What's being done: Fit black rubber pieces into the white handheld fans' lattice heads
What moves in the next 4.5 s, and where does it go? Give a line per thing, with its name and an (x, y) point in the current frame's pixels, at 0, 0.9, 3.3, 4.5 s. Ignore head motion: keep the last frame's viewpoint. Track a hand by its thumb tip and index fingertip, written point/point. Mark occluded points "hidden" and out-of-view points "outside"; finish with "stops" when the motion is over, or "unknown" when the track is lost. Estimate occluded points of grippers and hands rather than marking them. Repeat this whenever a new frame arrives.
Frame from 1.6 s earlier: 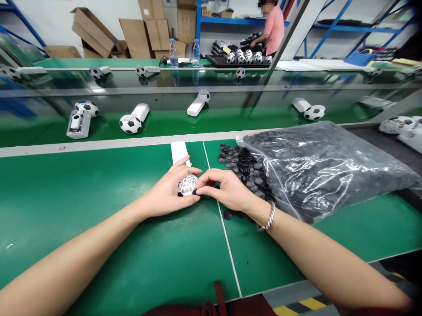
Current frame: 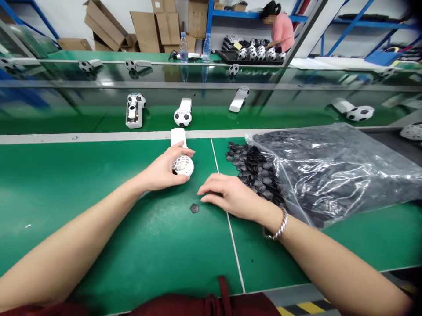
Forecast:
white handheld fan with soccer-ball head: (181, 155) (194, 169) (200, 171) (203, 173)
black rubber pentagon piece: (194, 208) (210, 177) hidden hidden
left hand: (186, 176)/(194, 155) (194, 193)/(209, 170) unknown
right hand: (205, 197)/(201, 196) (213, 178)/(208, 179) (219, 172)/(215, 173) (209, 184)/(203, 185)

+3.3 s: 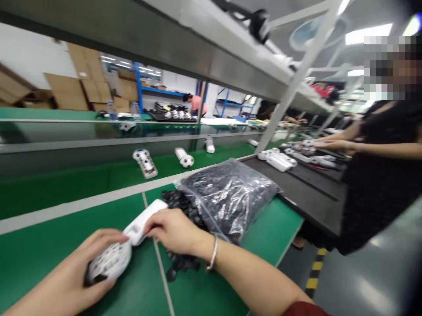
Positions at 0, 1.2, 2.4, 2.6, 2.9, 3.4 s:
white handheld fan with soccer-ball head: (124, 243) (102, 259) (100, 266) (99, 266) (92, 261) (91, 246)
right hand: (149, 234)/(144, 237) (134, 257)/(127, 263) (128, 265)/(133, 260) (121, 262)/(131, 251) (130, 245)/(132, 224) (144, 235)/(136, 218)

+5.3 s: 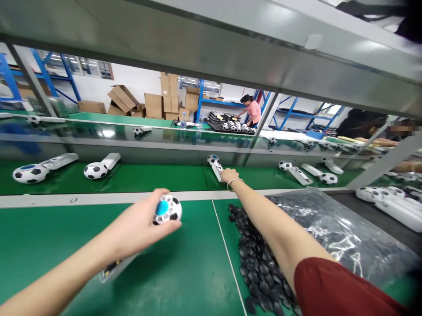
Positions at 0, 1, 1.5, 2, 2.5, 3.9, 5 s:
white handheld fan with soccer-ball head: (162, 215) (200, 245) (205, 249) (210, 253) (210, 253) (203, 254) (208, 251)
black rubber pentagon piece: hidden hidden (231, 251) (230, 244) (218, 265) (204, 265) (208, 275)
left hand: (178, 217)/(169, 193) (194, 258)/(196, 230) (202, 262)/(204, 227) (209, 267)/(209, 230) (217, 270)/(210, 231) (201, 267)/(211, 233) (210, 280)/(221, 241)

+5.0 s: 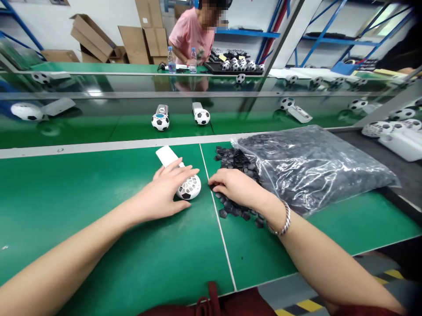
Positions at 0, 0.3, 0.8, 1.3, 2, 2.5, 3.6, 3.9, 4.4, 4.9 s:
black rubber pentagon piece: hidden hidden (204, 185) (195, 192) (194, 192) (192, 195) hidden hidden hidden hidden
left hand: (187, 199)/(199, 172) (183, 200)/(203, 180) (181, 198)/(202, 178) (195, 200)/(200, 175) (190, 196)/(199, 178) (199, 206)/(195, 179) (184, 201)/(192, 180) (187, 200)/(192, 180) (187, 194)/(193, 180) (184, 189)/(190, 177)
right hand: (216, 188)/(212, 188) (217, 188)/(214, 191) (207, 187)/(200, 184) (199, 192)/(197, 192) (206, 165)/(206, 167) (219, 162)/(216, 163) (191, 193)/(191, 196) (191, 191)/(187, 194) (189, 189)/(188, 189) (191, 180)/(198, 170)

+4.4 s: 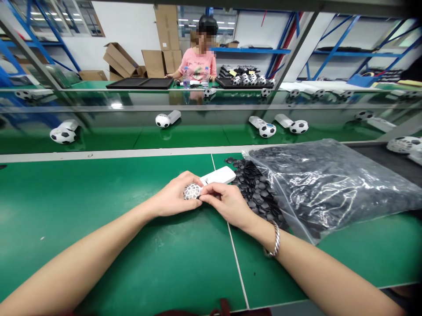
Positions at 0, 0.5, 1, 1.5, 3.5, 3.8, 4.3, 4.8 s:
white handheld fan with soccer-ball head: (204, 185) (208, 189) (206, 182) (228, 137) hidden (261, 115) stops
white handheld fan with soccer-ball head: (167, 118) (167, 118) (167, 118) (167, 118) (157, 173) (188, 175) (189, 183) (199, 185)
left hand: (200, 202)/(205, 189) (197, 197)/(202, 185) (181, 163)/(189, 176) (185, 134)/(199, 145) (166, 174)/(165, 155) (199, 172)/(193, 163) (197, 196)/(198, 170) (202, 199)/(201, 174)
right hand: (202, 197)/(201, 198) (204, 189)/(210, 180) (214, 194)/(209, 184) (224, 180)/(217, 173) unknown

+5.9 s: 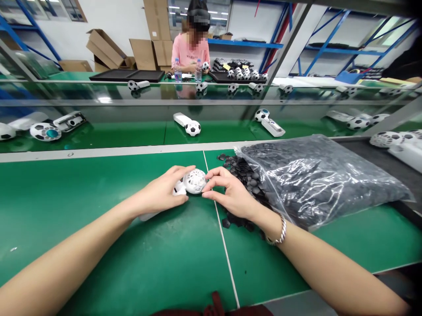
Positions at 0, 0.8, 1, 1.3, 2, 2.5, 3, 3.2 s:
black rubber pentagon piece: (203, 190) (197, 190) (195, 191) (189, 192) (187, 194) (186, 200) stops
left hand: (187, 194)/(196, 167) (195, 194)/(195, 170) (186, 192)/(193, 173) (178, 189)/(194, 173) (188, 198)/(197, 172) (191, 205)/(201, 181) (197, 209)/(202, 182) (201, 211)/(201, 182)
right hand: (204, 194)/(205, 193) (209, 176)/(210, 172) (226, 171)/(226, 171) (225, 180)/(225, 182) (225, 177)/(223, 177) (211, 189)/(202, 189) (208, 198)/(203, 199) (205, 200)/(197, 206)

